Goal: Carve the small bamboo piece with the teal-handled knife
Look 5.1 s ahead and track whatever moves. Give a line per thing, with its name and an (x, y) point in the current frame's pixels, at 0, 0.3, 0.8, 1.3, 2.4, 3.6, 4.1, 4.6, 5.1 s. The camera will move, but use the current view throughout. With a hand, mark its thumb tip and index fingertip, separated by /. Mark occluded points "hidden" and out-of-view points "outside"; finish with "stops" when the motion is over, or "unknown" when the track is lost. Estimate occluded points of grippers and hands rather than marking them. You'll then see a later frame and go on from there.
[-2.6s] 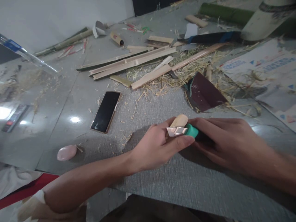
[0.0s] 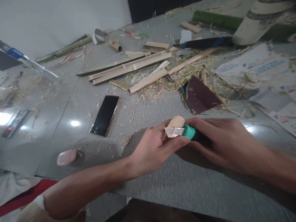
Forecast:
left hand: (190, 141)/(185, 131) (190, 141)/(183, 132) (189, 142)/(182, 135) (190, 142)/(176, 136) (188, 143)/(179, 136) (191, 143)/(179, 138) (191, 143)/(179, 138) stops

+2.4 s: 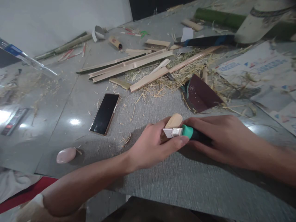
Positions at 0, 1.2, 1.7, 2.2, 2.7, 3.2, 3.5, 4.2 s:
left hand: (188, 142)/(179, 135) (192, 142)/(180, 137) (191, 142)/(180, 137) (191, 142)/(177, 138) (190, 145)/(178, 138) (190, 140)/(175, 138) (189, 138)/(176, 137) (189, 135)/(170, 144)
right hand: (186, 139)/(182, 130) (186, 139)/(184, 133) (186, 139)/(185, 134) (186, 140)/(186, 134) (185, 140)/(185, 134) (185, 140)/(189, 136) (186, 140)/(187, 134) (187, 134)/(190, 131)

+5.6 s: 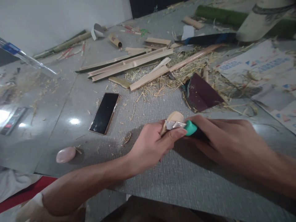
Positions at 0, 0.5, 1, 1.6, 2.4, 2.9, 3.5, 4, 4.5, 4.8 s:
small bamboo piece: (173, 119) (172, 119) (172, 119) (168, 122) (167, 123) (167, 124) (170, 121) (168, 120) (170, 117) (170, 118)
teal-handled utility knife: (191, 129) (190, 129) (191, 129) (193, 121) (190, 126) stops
left hand: (193, 133)/(171, 141) (192, 133)/(174, 140) (191, 135)/(171, 140) (189, 130)/(174, 138) (189, 136)/(175, 136) (190, 134)/(174, 136) (190, 133)/(175, 137) (189, 131)/(171, 137) (195, 133)/(173, 132) (192, 131)/(172, 133)
right hand: (187, 133)/(195, 132) (184, 137)/(196, 135) (184, 136)/(194, 134) (185, 128)/(197, 127) (185, 133)/(193, 130) (184, 134)/(189, 129) (186, 135)/(188, 130) (184, 135)/(191, 131) stops

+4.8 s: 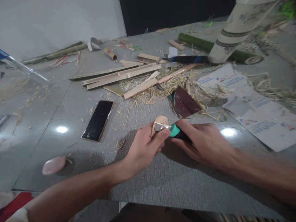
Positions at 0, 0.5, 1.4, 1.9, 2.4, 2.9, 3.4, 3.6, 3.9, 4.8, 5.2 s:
small bamboo piece: (159, 124) (159, 128) (160, 127) (160, 127) (154, 126) (155, 133) (158, 132) (159, 132) (160, 132) (159, 128) (155, 129)
teal-handled utility knife: (175, 131) (178, 119) (176, 133) (176, 132) (179, 126) (176, 136) (176, 138) (176, 138) (176, 138) (176, 134) (178, 126)
left hand: (176, 134)/(161, 137) (172, 128)/(160, 140) (175, 137)/(166, 138) (175, 137)/(168, 140) (169, 128)/(158, 140) (187, 148)/(163, 142) (181, 144)/(167, 140) (186, 146)/(168, 140) (179, 143)/(167, 141) (175, 138)/(168, 139) (167, 127)/(160, 141)
right hand: (170, 137)/(179, 135) (171, 125)/(183, 128) (172, 140)/(172, 133) (172, 138)/(173, 131) (173, 134)/(180, 131) (173, 144)/(173, 137) (172, 146)/(173, 139) (172, 146)/(173, 140) (172, 147)/(173, 139) (172, 141)/(173, 132) (172, 135)/(178, 130)

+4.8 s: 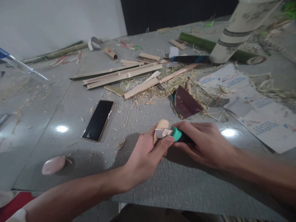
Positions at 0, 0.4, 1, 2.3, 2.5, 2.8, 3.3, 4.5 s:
small bamboo piece: (160, 129) (156, 130) (153, 127) (157, 140) (151, 128) (152, 137) (149, 136) (152, 133)
teal-handled utility knife: (177, 134) (179, 127) (181, 130) (184, 135) (183, 132) (194, 124) (201, 116) (196, 121)
left hand: (176, 139)/(169, 140) (169, 128)/(161, 142) (164, 127)/(162, 140) (173, 133)/(156, 151) (160, 122)/(159, 142) (152, 111)/(162, 124) (145, 110)/(155, 123) (160, 126)/(169, 122)
right hand: (173, 142)/(174, 133) (173, 135)/(179, 131) (176, 138)/(177, 131) (174, 145)/(178, 139) (177, 139)/(179, 136) (184, 129)/(185, 129) (193, 119)/(186, 121) (188, 127)/(184, 126)

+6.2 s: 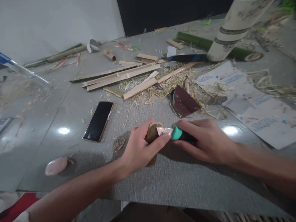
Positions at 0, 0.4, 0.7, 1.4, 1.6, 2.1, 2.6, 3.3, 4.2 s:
small bamboo piece: (153, 135) (154, 129) (152, 125) (154, 132) stops
teal-handled utility knife: (177, 133) (182, 126) (182, 125) (176, 137) (176, 138) (177, 137) (177, 135) stops
left hand: (169, 134)/(155, 140) (175, 133)/(160, 133) (169, 125)/(155, 132) (174, 151)/(155, 140) (173, 151)/(155, 141) (178, 149)/(154, 141) (177, 143)/(155, 139) (176, 138)/(155, 141) (176, 144)/(153, 139)
right hand: (174, 140)/(177, 136) (177, 133)/(181, 130) (176, 131)/(181, 129) (174, 146)/(173, 137) (174, 146)/(173, 136) (175, 145)/(172, 135) (175, 142)/(174, 133) (175, 137)/(180, 134) (175, 140)/(174, 133)

